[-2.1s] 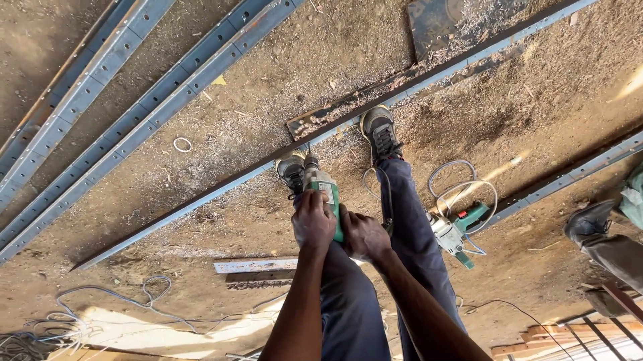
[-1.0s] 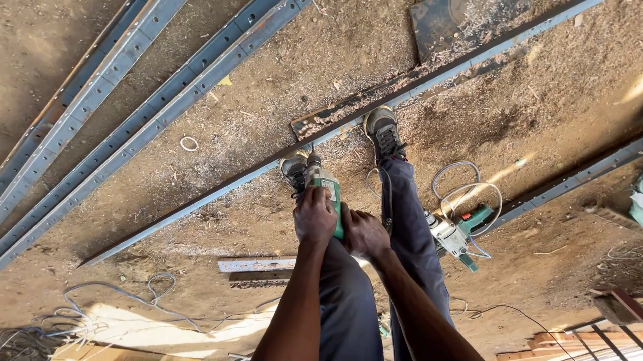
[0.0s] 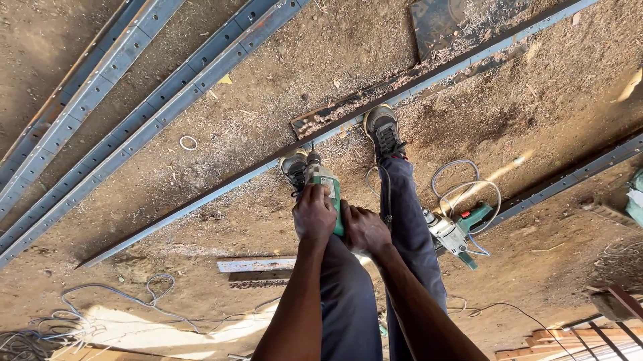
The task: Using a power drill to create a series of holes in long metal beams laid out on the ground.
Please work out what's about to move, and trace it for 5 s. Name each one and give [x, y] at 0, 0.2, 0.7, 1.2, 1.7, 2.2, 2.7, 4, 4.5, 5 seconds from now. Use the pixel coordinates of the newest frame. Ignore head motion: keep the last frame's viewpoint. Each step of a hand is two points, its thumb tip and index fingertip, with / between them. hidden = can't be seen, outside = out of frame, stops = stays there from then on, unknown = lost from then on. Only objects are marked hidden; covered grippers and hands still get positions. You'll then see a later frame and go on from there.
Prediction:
left hand: [322, 196]/[328, 195] [320, 196]/[326, 196] [318, 195]/[324, 195] [315, 193]/[321, 195] [315, 193]/[320, 194] [316, 193]/[322, 194] [317, 194]/[324, 194] [316, 181]/[309, 173] [348, 184]/[319, 185] [347, 184]/[313, 188]

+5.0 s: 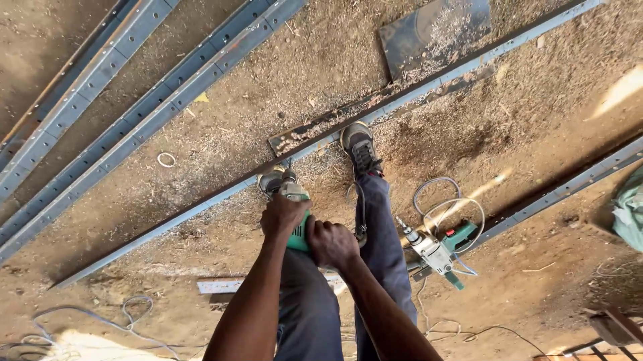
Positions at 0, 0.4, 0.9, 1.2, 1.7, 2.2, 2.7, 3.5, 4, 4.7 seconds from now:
green power drill: [296, 214] [297, 211] [301, 226] [326, 231] [345, 200] [348, 196] [352, 196] [346, 191] [347, 185] [351, 194]
left hand: [316, 202]/[284, 205] [314, 197]/[288, 199] [324, 219]/[289, 211] [342, 206]/[327, 220] [349, 175]/[344, 179] [352, 173]/[334, 183] [360, 177]/[344, 184] [369, 194]/[363, 195] [367, 188]/[360, 190] [358, 186]/[329, 185]
right hand: [312, 242]/[313, 218] [319, 233]/[317, 212] [327, 264]/[321, 232] [351, 265]/[347, 232] [371, 228]/[363, 197] [368, 228]/[366, 200] [383, 222]/[372, 197] [389, 224]/[382, 217] [385, 218]/[382, 211] [381, 223]/[370, 198]

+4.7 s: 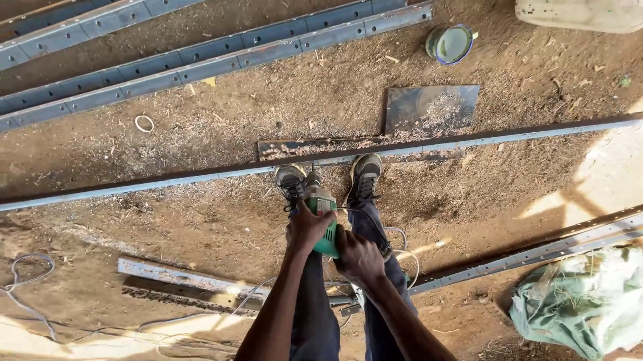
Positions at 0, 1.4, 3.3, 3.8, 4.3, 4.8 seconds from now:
green power drill: [323, 219] [320, 207] [315, 214] [316, 220] [317, 215] [328, 207]
left hand: [334, 213]/[305, 203] [307, 210]/[318, 209] [414, 204]/[426, 197] unknown
right hand: [341, 253]/[339, 228] [329, 239]/[336, 232] [327, 250]/[332, 245] [328, 245]/[335, 239] stops

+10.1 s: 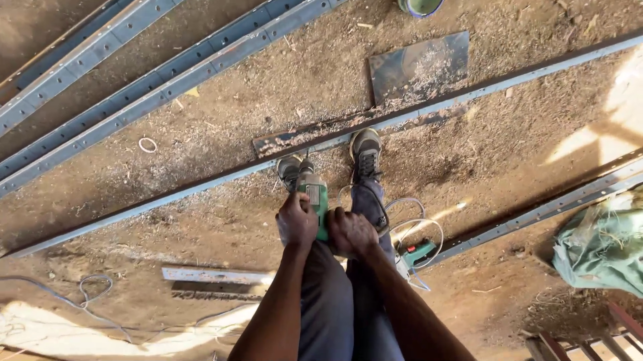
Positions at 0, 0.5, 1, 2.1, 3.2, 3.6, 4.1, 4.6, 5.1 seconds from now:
green power drill: [313, 201] [314, 202] [314, 200] [340, 264] [376, 224] [373, 209] [361, 206] [356, 205] [356, 205]
left hand: [302, 205]/[307, 203] [302, 204]/[307, 202] [301, 203]/[307, 201] [358, 252]/[324, 255] [369, 205]/[373, 208] [367, 185]/[363, 192] [352, 182]/[350, 188] stops
right hand: [330, 237]/[334, 228] [330, 236]/[334, 226] [332, 233]/[336, 224] [377, 292]/[373, 288] [407, 257]/[396, 231] [395, 236]/[389, 211] [383, 228]/[377, 204] [374, 229]/[374, 206] [375, 232]/[373, 206]

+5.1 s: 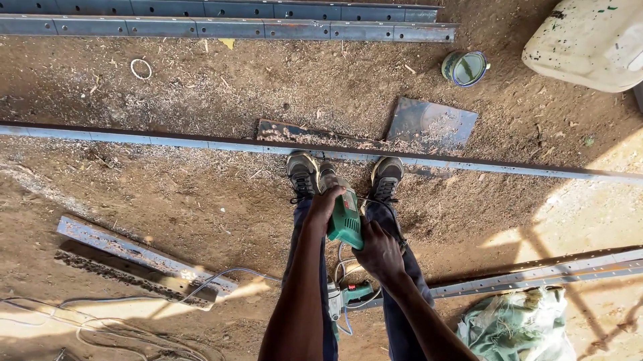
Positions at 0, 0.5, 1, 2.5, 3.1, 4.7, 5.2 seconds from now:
green power drill: [344, 214] [342, 212] [343, 212] [398, 196] [374, 237] hidden hidden
left hand: [350, 189]/[336, 197] [351, 187]/[337, 196] [352, 186]/[336, 194] [392, 176]/[360, 180] [367, 212]/[350, 207] unknown
right hand: [354, 246]/[360, 220] [354, 245]/[360, 218] [356, 247]/[359, 218] [401, 229]/[402, 222] [392, 274]/[397, 256] unknown

